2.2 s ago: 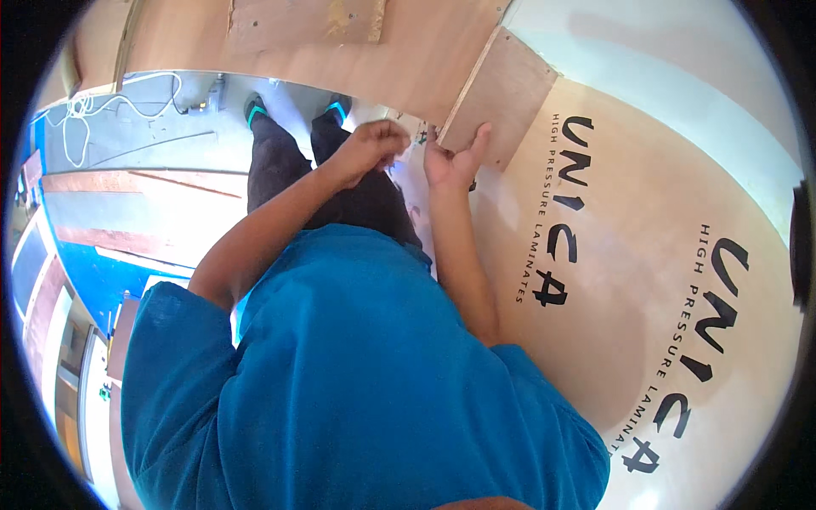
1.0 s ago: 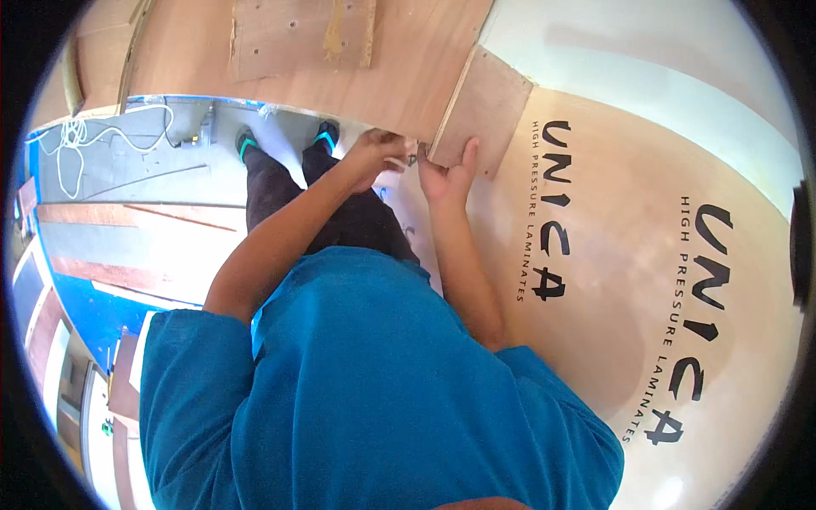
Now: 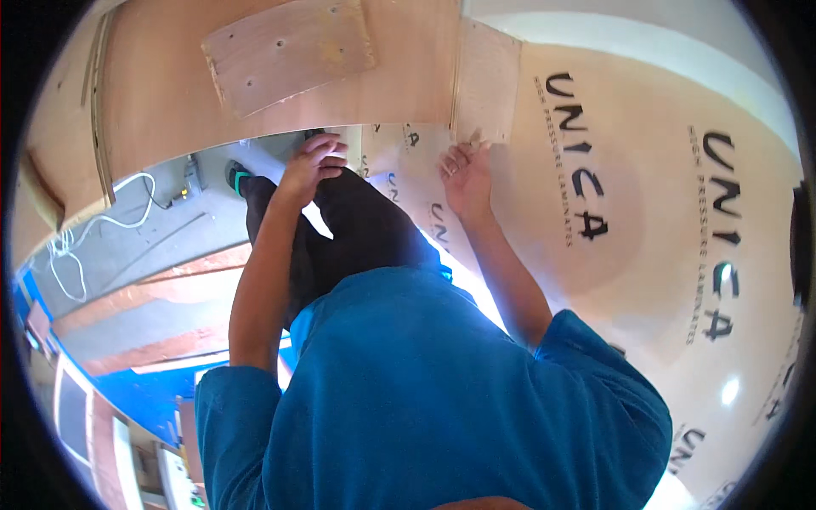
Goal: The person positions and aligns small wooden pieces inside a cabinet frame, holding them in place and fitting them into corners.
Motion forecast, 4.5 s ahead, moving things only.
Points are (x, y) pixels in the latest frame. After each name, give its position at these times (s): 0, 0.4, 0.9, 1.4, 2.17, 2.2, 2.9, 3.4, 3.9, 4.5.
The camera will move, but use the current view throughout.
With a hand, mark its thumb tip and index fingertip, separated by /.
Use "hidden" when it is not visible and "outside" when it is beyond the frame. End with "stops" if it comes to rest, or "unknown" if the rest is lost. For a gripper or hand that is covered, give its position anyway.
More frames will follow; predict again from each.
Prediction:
plain plywood filler piece: (487, 83) (486, 82) (483, 87) (483, 87) (483, 87) (483, 87) (474, 101) (478, 100) (459, 98) (463, 52)
left hand: (331, 143)/(339, 138) (289, 181)/(299, 177) (325, 157)/(328, 150) (341, 135)/(344, 130) (344, 125)/(349, 118) (351, 128)/(358, 121) (438, 138)/(445, 126) (433, 138)/(444, 127) (462, 159)/(477, 155) (516, 131)/(516, 91)
right hand: (483, 144)/(459, 144) (484, 114)/(478, 101) (480, 144)/(472, 113) (486, 74)/(473, 54) (480, 73)/(473, 45) (479, 89)/(475, 57) (488, 122)/(496, 102) (500, 122)/(495, 99) (498, 122)/(493, 94) (509, 129)/(494, 99)

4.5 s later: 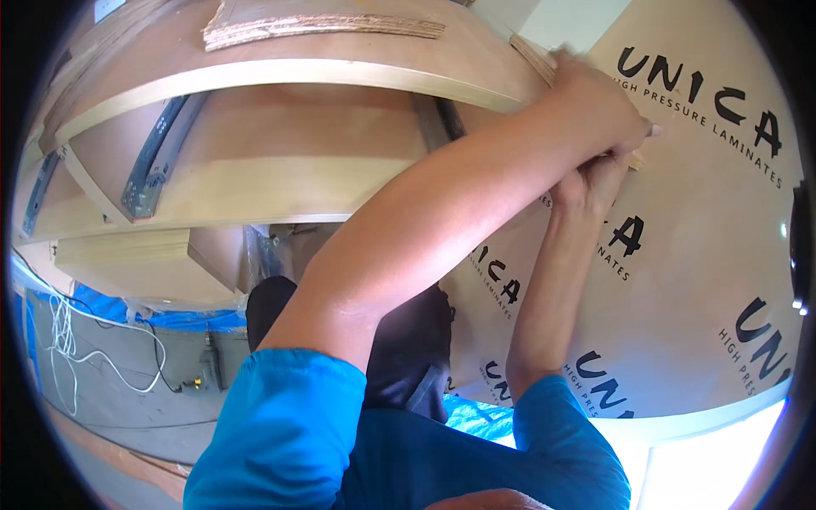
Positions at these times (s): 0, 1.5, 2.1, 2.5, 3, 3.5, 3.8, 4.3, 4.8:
plain plywood filler piece: (538, 57) (584, 111) (582, 111) (590, 116) (595, 115) (595, 114) (588, 115) (588, 109) (581, 109)
left hand: (645, 127)/(610, 95) (560, 67)/(552, 52) (593, 55)/(576, 35) (597, 98)/(585, 80) (593, 79)/(583, 66) (575, 48)/(558, 20) (534, 132)/(526, 111) (522, 246)/(532, 220) (594, 183)/(587, 140)
right hand: (638, 128)/(600, 107) (614, 128)/(598, 112) (613, 127)/(600, 111) (610, 123)/(595, 107) (615, 122)/(596, 106) (616, 122)/(599, 108) (613, 126)/(599, 113) (669, 199)/(655, 167) (545, 52)/(540, 67)

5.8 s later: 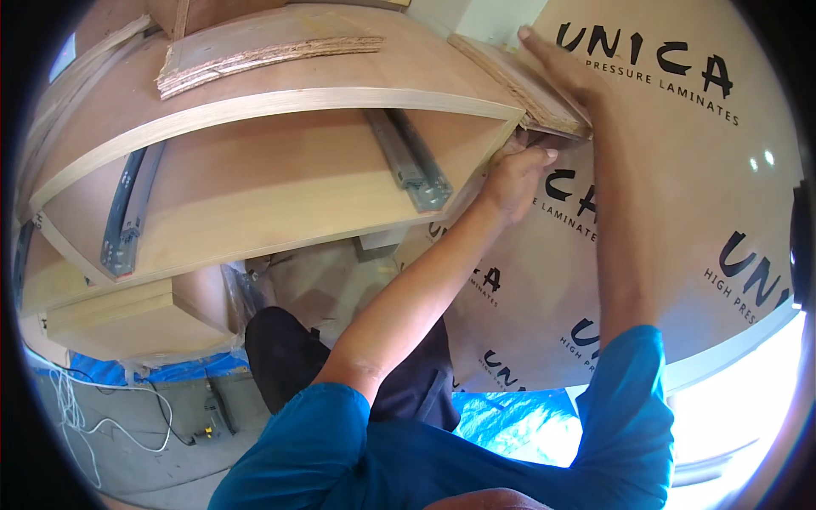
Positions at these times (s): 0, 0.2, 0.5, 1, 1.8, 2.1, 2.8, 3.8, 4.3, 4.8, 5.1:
plain plywood filler piece: (523, 85) (523, 87) (531, 91) (541, 93) (546, 93) (543, 94) (547, 102) stops
left hand: (559, 157)/(555, 118) (557, 156)/(553, 116) (557, 158)/(548, 112) (553, 158)/(544, 112) (552, 159)/(544, 113) (546, 157)/(538, 113) (524, 207)/(527, 185) (392, 204)/(398, 170) (212, 94)/(196, 46) (201, 98)/(194, 34) (175, 102)/(178, 47)
right hand: (528, 35)/(532, 41) (518, 54)/(520, 66) (507, 50)/(499, 49) (525, 31)/(519, 20) (533, 39)/(529, 32) (575, 55)/(573, 38) (611, 105)/(608, 78) (588, 157)/(609, 139) (472, 143)/(483, 123) (447, 100)/(476, 76) (430, 115)/(446, 91)

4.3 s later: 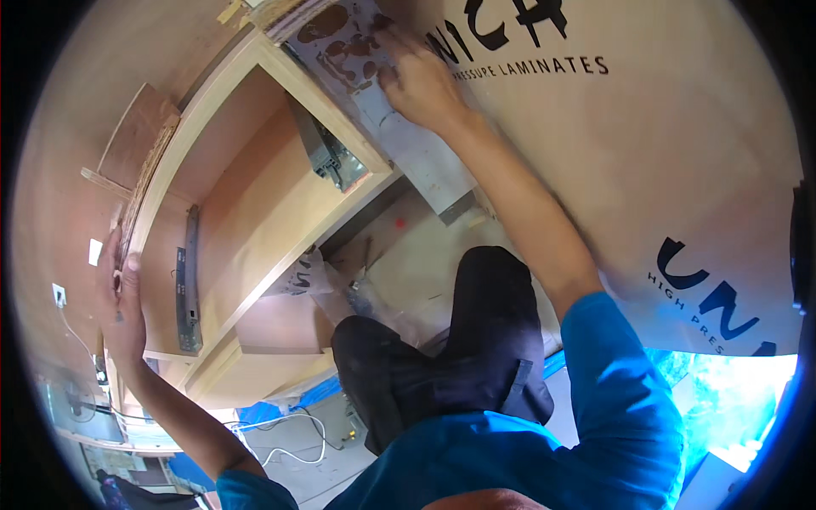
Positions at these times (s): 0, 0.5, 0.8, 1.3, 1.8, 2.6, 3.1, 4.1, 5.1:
plywood offcut with screw holes and glue stain: (145, 178) (145, 178) (145, 178) (145, 178) (145, 178) (382, 179) (478, 216) (433, 115) (364, 64)
left hand: (131, 249)/(117, 227) (130, 254)/(112, 224) (130, 259)/(117, 229) (125, 247)/(110, 210) (136, 246)/(113, 182) (375, 264)/(242, 198) (364, 265)/(329, 204) (448, 171)/(441, 162) (373, 100)/(375, 86)
right hand: (390, 63)/(386, 35) (342, 47)/(341, 5) (355, 68)/(348, 36) (390, 91)/(389, 62) (395, 95)/(393, 66) (536, 230)/(467, 156) (554, 192)/(533, 164) (489, 203)/(499, 155) (388, 87)/(386, 52)

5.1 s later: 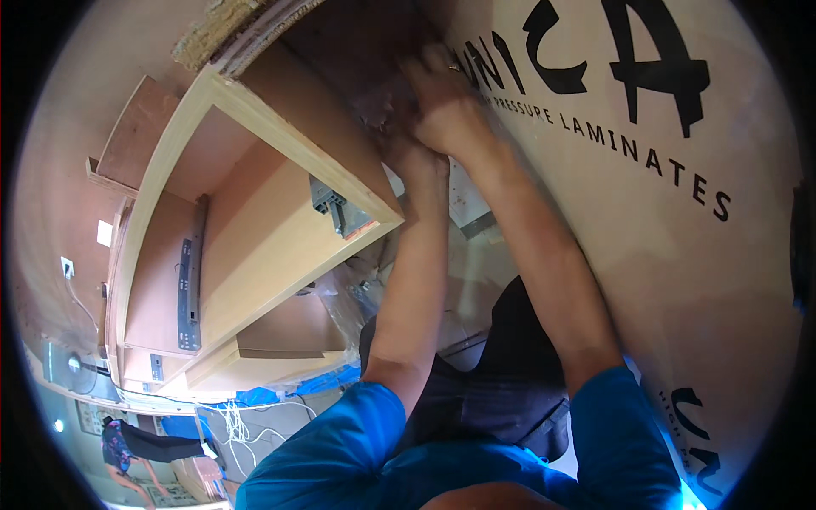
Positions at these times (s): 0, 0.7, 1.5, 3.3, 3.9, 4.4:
plywood offcut with screw holes and glue stain: (376, 70) (365, 50) (362, 57) (378, 56) (357, 64) (342, 65)
left hand: (385, 113)/(389, 95) (381, 130)/(406, 103) (419, 161)/(407, 134) (260, 278)/(275, 255) (284, 87)/(297, 85) (278, 87)/(288, 86)
right hand: (401, 102)/(400, 60) (361, 100)/(369, 40) (380, 81)/(377, 25) (398, 88)/(389, 54) (396, 105)/(388, 74) (395, 93)/(353, 50)

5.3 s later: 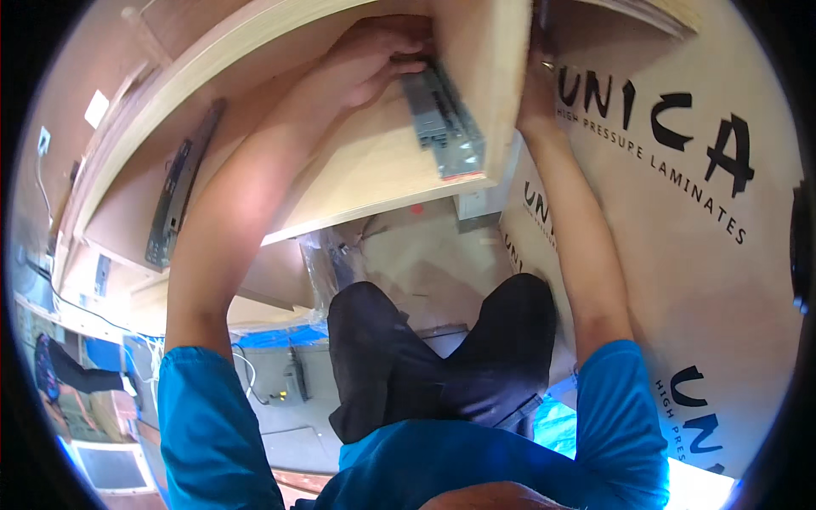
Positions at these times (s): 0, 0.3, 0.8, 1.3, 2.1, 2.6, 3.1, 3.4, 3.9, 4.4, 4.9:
plywood offcut with screw holes and glue stain: hidden hidden hidden (467, 29) (459, 30) (473, 29) (465, 28) (471, 26) (467, 29) (479, 35) (496, 69)
left hand: (419, 40)/(438, 27) (427, 41)/(437, 28) (412, 43)/(428, 33) (396, 35)/(405, 21) (403, 22)/(412, 22) (388, 48)/(400, 41) (290, 119)/(306, 105) (247, 173)/(264, 157) (244, 194)/(258, 178) (250, 188)/(263, 175) (252, 195)/(260, 180)
right hand: (490, 68)/(498, 29) (493, 75)/(495, 39) (487, 74)/(492, 34) (474, 83)/(480, 35) (474, 86)/(480, 45) (463, 87)/(498, 44) (476, 74)/(521, 46) (484, 63)/(532, 40) (478, 78)/(511, 52) (469, 83)/(523, 54) (506, 130)/(537, 116)

